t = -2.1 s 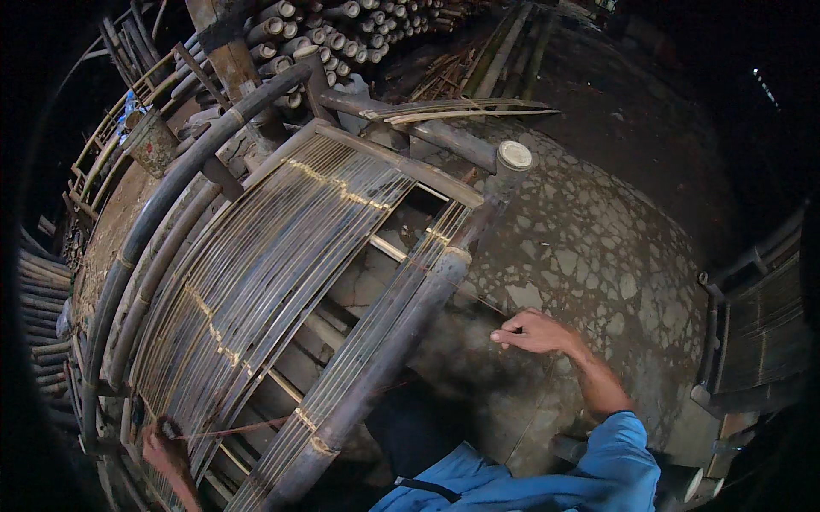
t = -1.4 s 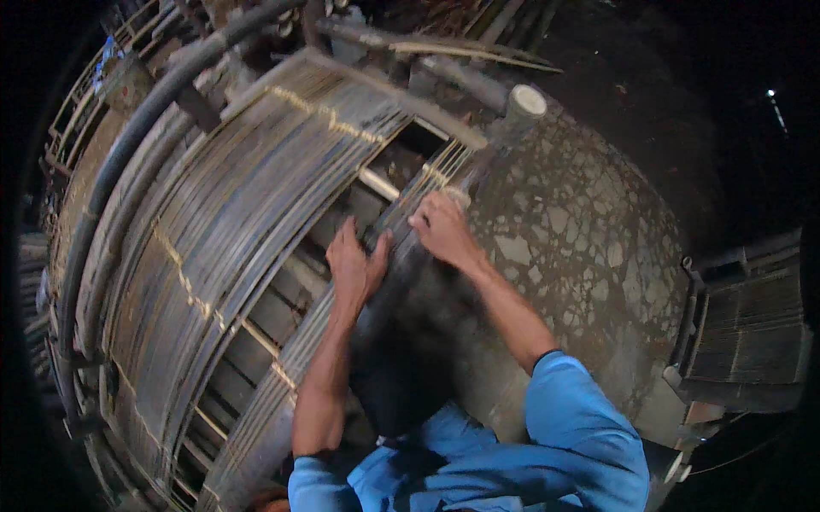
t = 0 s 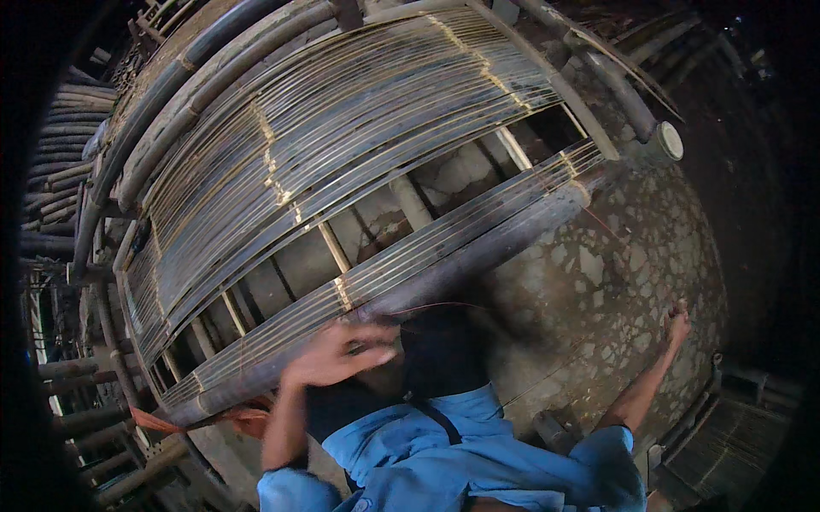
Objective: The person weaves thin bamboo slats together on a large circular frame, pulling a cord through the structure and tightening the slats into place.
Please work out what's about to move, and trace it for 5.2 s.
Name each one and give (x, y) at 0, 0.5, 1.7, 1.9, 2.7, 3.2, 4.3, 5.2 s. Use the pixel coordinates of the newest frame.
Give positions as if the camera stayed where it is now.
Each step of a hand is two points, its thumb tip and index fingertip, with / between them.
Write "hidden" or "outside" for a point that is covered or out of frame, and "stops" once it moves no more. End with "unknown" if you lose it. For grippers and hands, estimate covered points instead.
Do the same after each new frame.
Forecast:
long thin bamboo slat: (320, 219) (323, 218) (324, 259) (337, 261) (382, 264) (382, 264) (382, 264) (343, 269)
thin reddish cord: (609, 230) hidden (505, 191) (510, 188) (531, 176) (489, 145) (592, 206) (528, 171)
thin reddish cord: (429, 307) hidden hidden (308, 408) hidden hidden hidden hidden
left hand: (386, 354)/(385, 335) (252, 271)/(247, 258) (271, 302)/(267, 293) (276, 309)/(271, 300) (401, 264)/(389, 231) (397, 175)/(397, 184) (469, 207)/(457, 197) (466, 180)/(449, 178)
right hand: (681, 297)/(675, 299) (513, 172)/(516, 157) (333, 325)/(329, 324) (331, 367)/(316, 353) (502, 194)/(510, 194) (548, 133)/(545, 133) (623, 225)/(614, 233) (530, 182)/(543, 186)

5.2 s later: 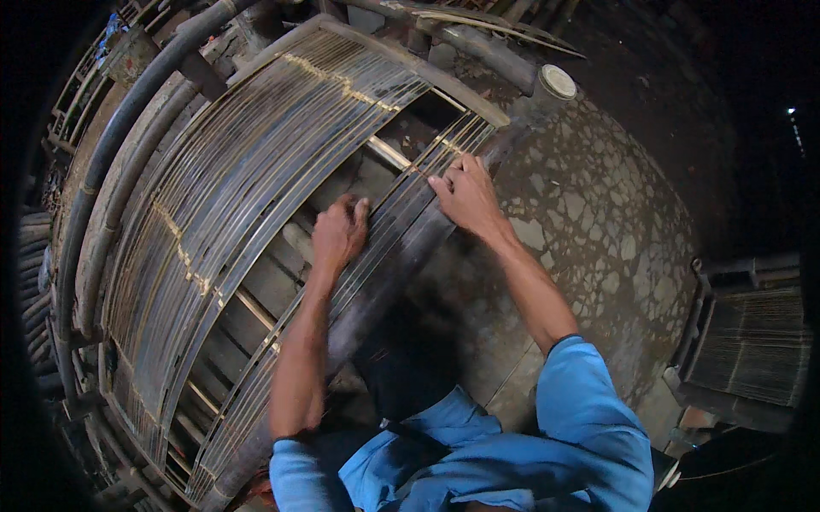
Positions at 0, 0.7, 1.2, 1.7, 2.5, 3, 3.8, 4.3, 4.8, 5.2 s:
thin reddish cord: (413, 177) (425, 165) (503, 184) (543, 196) hidden hidden hidden hidden hidden hidden
thin reddish cord: hidden hidden hidden hidden (328, 393) (228, 361) (292, 291) (295, 297) (288, 287) (327, 311)
left hand: (364, 205)/(351, 206) (382, 203)/(375, 213) (342, 250)/(329, 246) (302, 350)/(289, 364) (375, 443)/(376, 436) (209, 405)/(208, 402) (278, 300)/(287, 298) (284, 303)/(289, 303) (262, 317)/(262, 310) (256, 331)/(254, 323)
right hand: (430, 183)/(447, 181) (468, 130)/(451, 148) (579, 187)/(568, 186) (630, 208)/(644, 200) (331, 481)/(309, 483) (280, 329)/(271, 307) (283, 284)/(283, 275) (295, 296)/(298, 282) (296, 279)/(297, 271) (427, 259)/(409, 271)

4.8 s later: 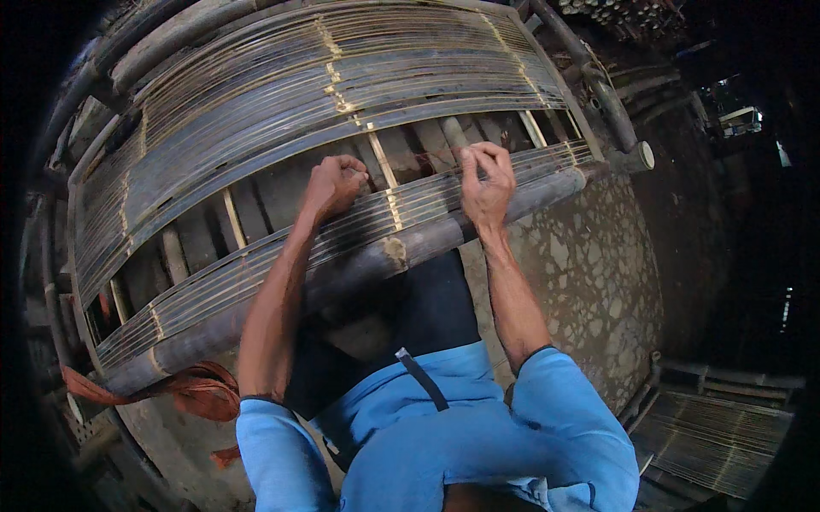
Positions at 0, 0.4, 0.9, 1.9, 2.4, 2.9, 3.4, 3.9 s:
thin reddish cord: (429, 159) (478, 190) (591, 218) (277, 375) (215, 397) (263, 346) (366, 250) (390, 294)
left hand: (362, 176)/(358, 172) (354, 182)/(350, 176) (437, 206)/(432, 170) outside (156, 489)/(154, 493) (299, 279)/(276, 281) (347, 276)/(343, 288) (430, 375)/(414, 382)
right hand: (464, 152)/(464, 148) (586, 189)/(572, 190) (686, 233)/(671, 245) (451, 199)/(451, 200) (419, 194)/(426, 186) (407, 175)/(420, 177) (405, 178)/(444, 185) (394, 250)/(393, 217)

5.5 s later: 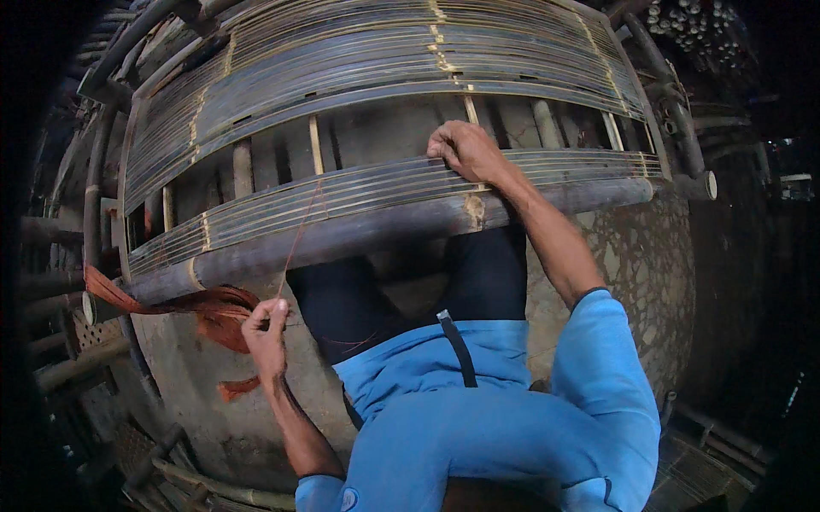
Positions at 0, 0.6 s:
thin reddish cord: (299, 237) (223, 286)
left hand: (280, 303)/(285, 307) (154, 376)/(169, 382)

